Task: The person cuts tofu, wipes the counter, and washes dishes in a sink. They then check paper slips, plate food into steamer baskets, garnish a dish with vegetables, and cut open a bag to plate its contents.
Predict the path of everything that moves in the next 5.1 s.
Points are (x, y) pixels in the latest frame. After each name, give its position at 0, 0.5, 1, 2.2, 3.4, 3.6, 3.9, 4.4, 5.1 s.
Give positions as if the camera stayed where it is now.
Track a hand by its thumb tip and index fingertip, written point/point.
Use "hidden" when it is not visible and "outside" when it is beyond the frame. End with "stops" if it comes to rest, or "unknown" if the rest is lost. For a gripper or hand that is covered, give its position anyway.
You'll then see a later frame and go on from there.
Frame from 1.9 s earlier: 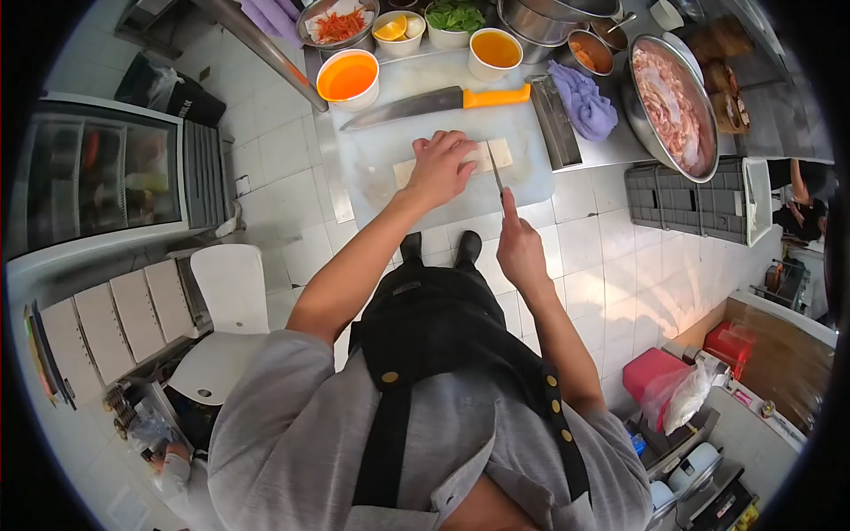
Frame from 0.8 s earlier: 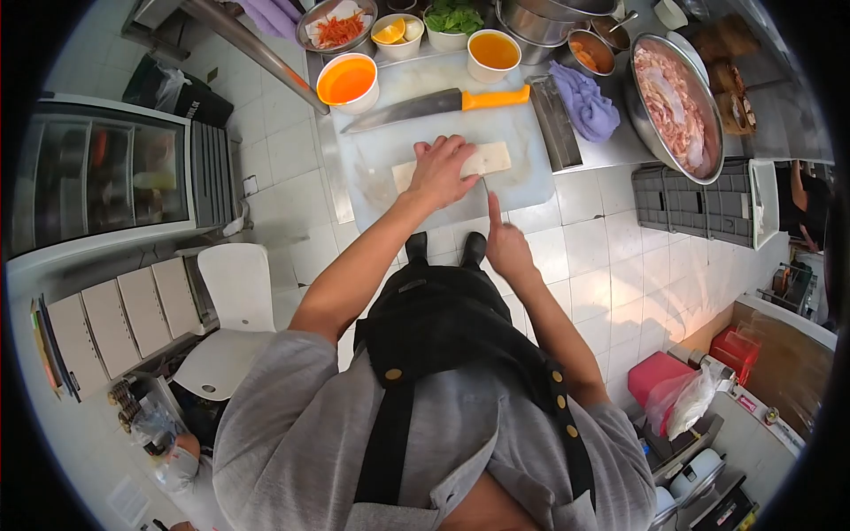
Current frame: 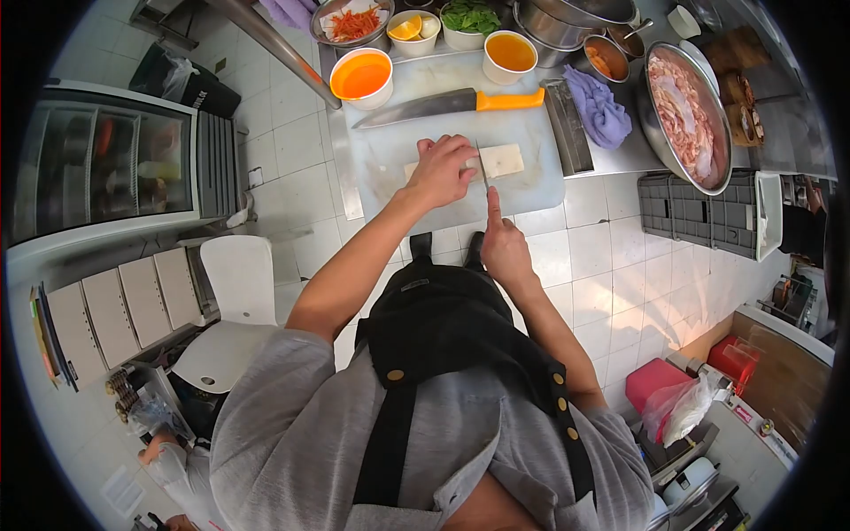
small knife: (486, 178) (486, 197) (517, 172) (513, 200) (676, 227) (655, 207) (616, 175) hidden hidden
purple cloth: (599, 110) (599, 110) (599, 110) (599, 110) (601, 103) (633, 158) (637, 196) (627, 141) (614, 144)
left hand: (468, 170)/(475, 152) (482, 176)/(479, 151) (499, 167)/(504, 148) (511, 176)/(507, 147) (616, 136)/(621, 129) (641, 186)/(646, 184) (640, 188)/(641, 179) (639, 209)/(633, 192) (571, 278)/(561, 273)
right hand: (493, 232)/(500, 186) (492, 243)/(497, 200) (526, 230)/(531, 186) (523, 248)/(526, 209) (669, 238)/(674, 230) (641, 230)/(637, 226) (651, 187)/(644, 181) (633, 151)/(628, 132) (630, 229)/(622, 225)

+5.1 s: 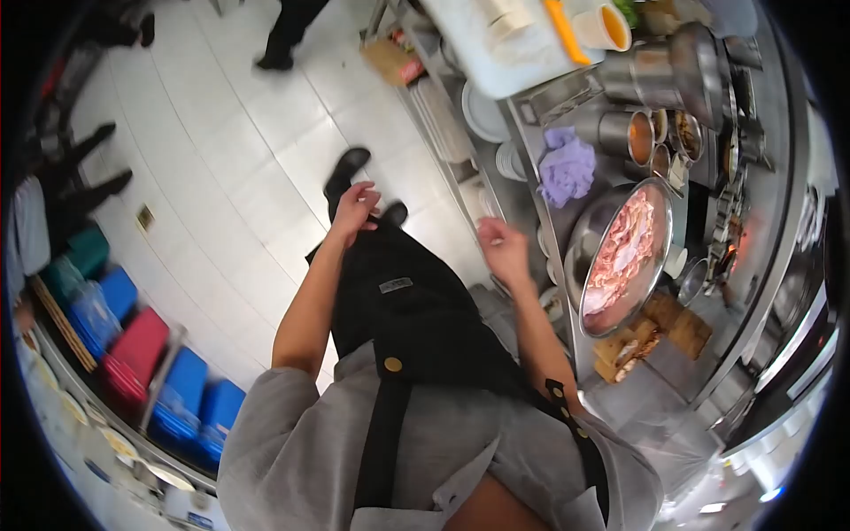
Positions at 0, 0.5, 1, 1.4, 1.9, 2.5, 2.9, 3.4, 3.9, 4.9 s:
purple cloth: (566, 167) (566, 167) (566, 167) (566, 167) (566, 167) (566, 167) (566, 167) (566, 167) (568, 161) (652, 239)
white tofu block: (513, 19) (513, 19) (513, 19) outside outside outside (720, 242) (697, 209) (681, 189) (681, 189)
left hand: (379, 192)/(375, 182) (382, 211)/(387, 206) (278, 195)/(278, 191) (251, 146)/(253, 148) (420, 13)/(421, 7) outside (308, 84)/(301, 94) (321, 287)/(305, 288) (543, 168)/(564, 160) (479, 327)/(472, 308)
right hand: (485, 230)/(484, 218) (475, 274)/(474, 260) outside outside outside outside (730, 238)/(728, 235) (687, 181)/(689, 185) (712, 241)/(720, 234) (649, 234)/(656, 225)

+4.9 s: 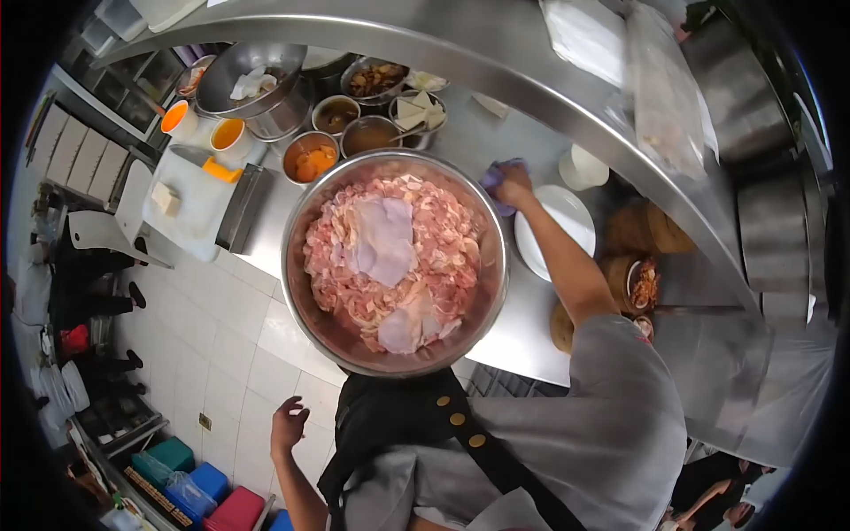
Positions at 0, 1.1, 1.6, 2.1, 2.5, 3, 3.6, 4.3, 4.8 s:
purple cloth: (503, 183) (244, 295) (297, 228) (297, 228) (297, 228) (297, 228) (297, 228) (202, 233) (126, 180)
white tofu block: (166, 199) (166, 199) (166, 199) (168, 196) (173, 181) (185, 186) (235, 207) stops
left hand: (307, 408)/(299, 395) (244, 432)/(244, 425) (166, 331)/(156, 318) (151, 205)/(153, 173) (158, 183)/(163, 159) (168, 176)/(181, 171) (221, 184)/(233, 197) (159, 212)/(165, 198) (127, 162)/(127, 153)
right hand: (491, 185)/(494, 166) (240, 285)/(240, 267) (177, 242)/(174, 205) (167, 208)/(168, 178) (164, 190)/(169, 166) (176, 194)/(178, 181) (222, 214)/(237, 212) (148, 206)/(159, 195) (204, 252)/(222, 248)

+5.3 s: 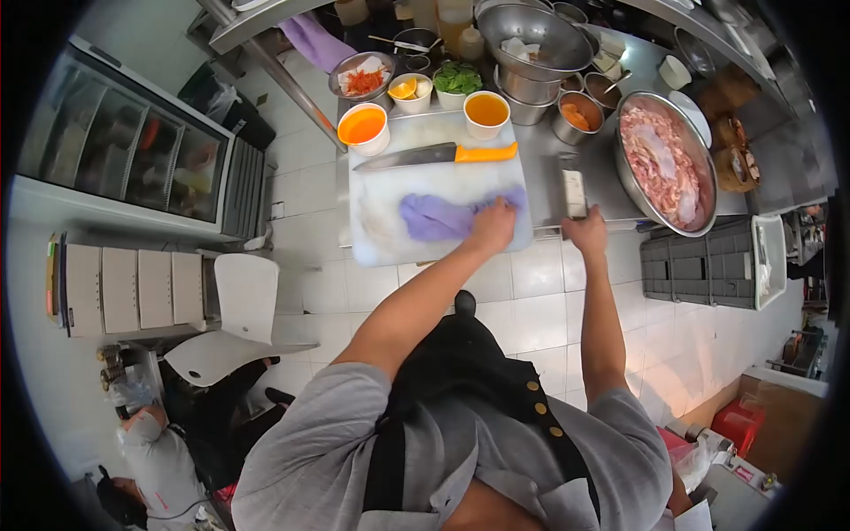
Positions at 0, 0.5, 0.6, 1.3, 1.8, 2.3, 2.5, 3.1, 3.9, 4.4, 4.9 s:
purple cloth: (454, 216) (283, 272) (282, 282) (139, 146) (113, 61) (116, 42) (127, 33) (126, 36) (156, 76) (190, 260) (324, 404)
white tofu block: (574, 192) (430, 159) (399, 155) (231, 146) (218, 88) (190, 68) (172, 89) (122, 171) hidden hidden hidden
narrow rectangular metal tray: (572, 190) (565, 219) (540, 223) (229, 153) (217, 93) (193, 72) (175, 94) (125, 177) hidden hidden hidden
glass fridge door: (133, 146) (133, 146) (133, 146) (133, 146) (91, 139) (96, 124) (102, 109) (104, 112) (120, 149) stops
left hand: (496, 208)/(494, 204) (269, 264)/(279, 256) (259, 275)/(270, 263) (132, 131)/(128, 130) (112, 55)/(105, 58) (122, 45)/(116, 46) (130, 40)/(121, 40) (134, 40)/(123, 40) (158, 88)/(151, 90) (195, 282)/(198, 277) (352, 427)/(340, 431)
right hand: (565, 216)/(587, 206) (574, 237)/(573, 230) (544, 253)/(553, 232) (227, 168)/(235, 156) (215, 97)/(222, 89) (186, 75)/(196, 64) (166, 82)/(169, 79) (129, 157)/(122, 162) (134, 22)/(127, 21) (181, 266)/(188, 277) (323, 432)/(359, 452)

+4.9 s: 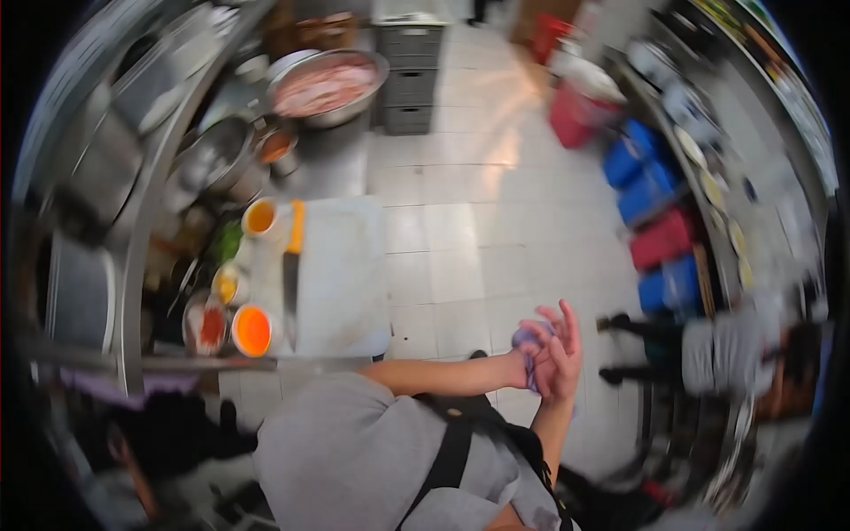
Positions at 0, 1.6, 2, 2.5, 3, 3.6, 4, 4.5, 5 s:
purple cloth: (529, 356) (359, 116) hidden hidden hidden hidden hidden hidden hidden
left hand: (545, 320)/(551, 324) (404, 131)/(385, 125) (474, 57)/(467, 52) outside outside outside (611, 24)/(614, 26) (608, 47)/(607, 48) (673, 75)/(677, 77)
right hand: (553, 331)/(566, 299) (530, 112)/(530, 113) (489, 17)/(485, 15) (555, 33)/(557, 35) outside (602, 21)/(607, 23) (621, 45)/(623, 46) (660, 54)/(662, 59) (652, 86)/(650, 86)

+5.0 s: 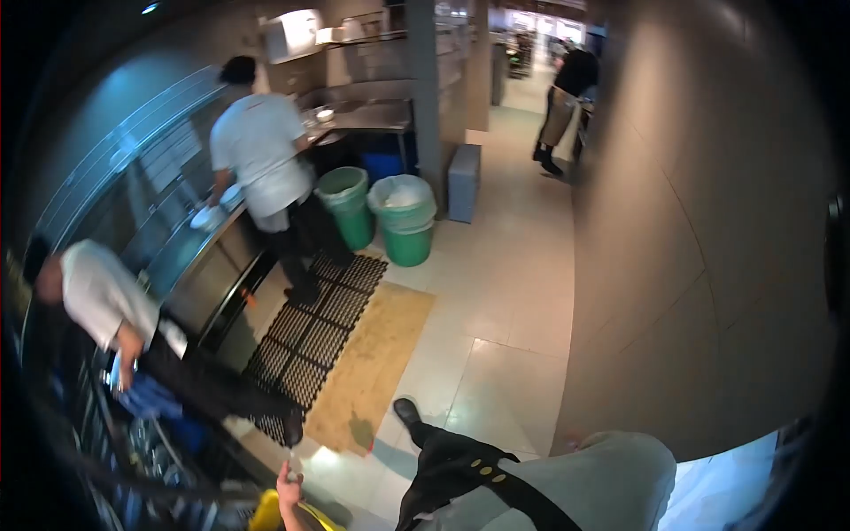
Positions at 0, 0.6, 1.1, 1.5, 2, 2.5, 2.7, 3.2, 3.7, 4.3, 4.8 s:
left hand: (299, 469)/(284, 452) (281, 401)/(275, 401) (189, 253)/(184, 251) (178, 263)/(176, 264) (195, 265)/(196, 266) (193, 260)/(191, 258) (186, 265)/(184, 264) (195, 272)/(195, 276) (203, 272)/(203, 273) (205, 276)/(205, 277) (205, 281)/(205, 282)
right hand: (562, 436)/(562, 438) (277, 263)/(275, 262) (219, 250)/(218, 249) (193, 244)/(192, 243) (193, 239)/(195, 241) (219, 218)/(221, 217) (221, 219)/(222, 218) (201, 234)/(202, 226) stops

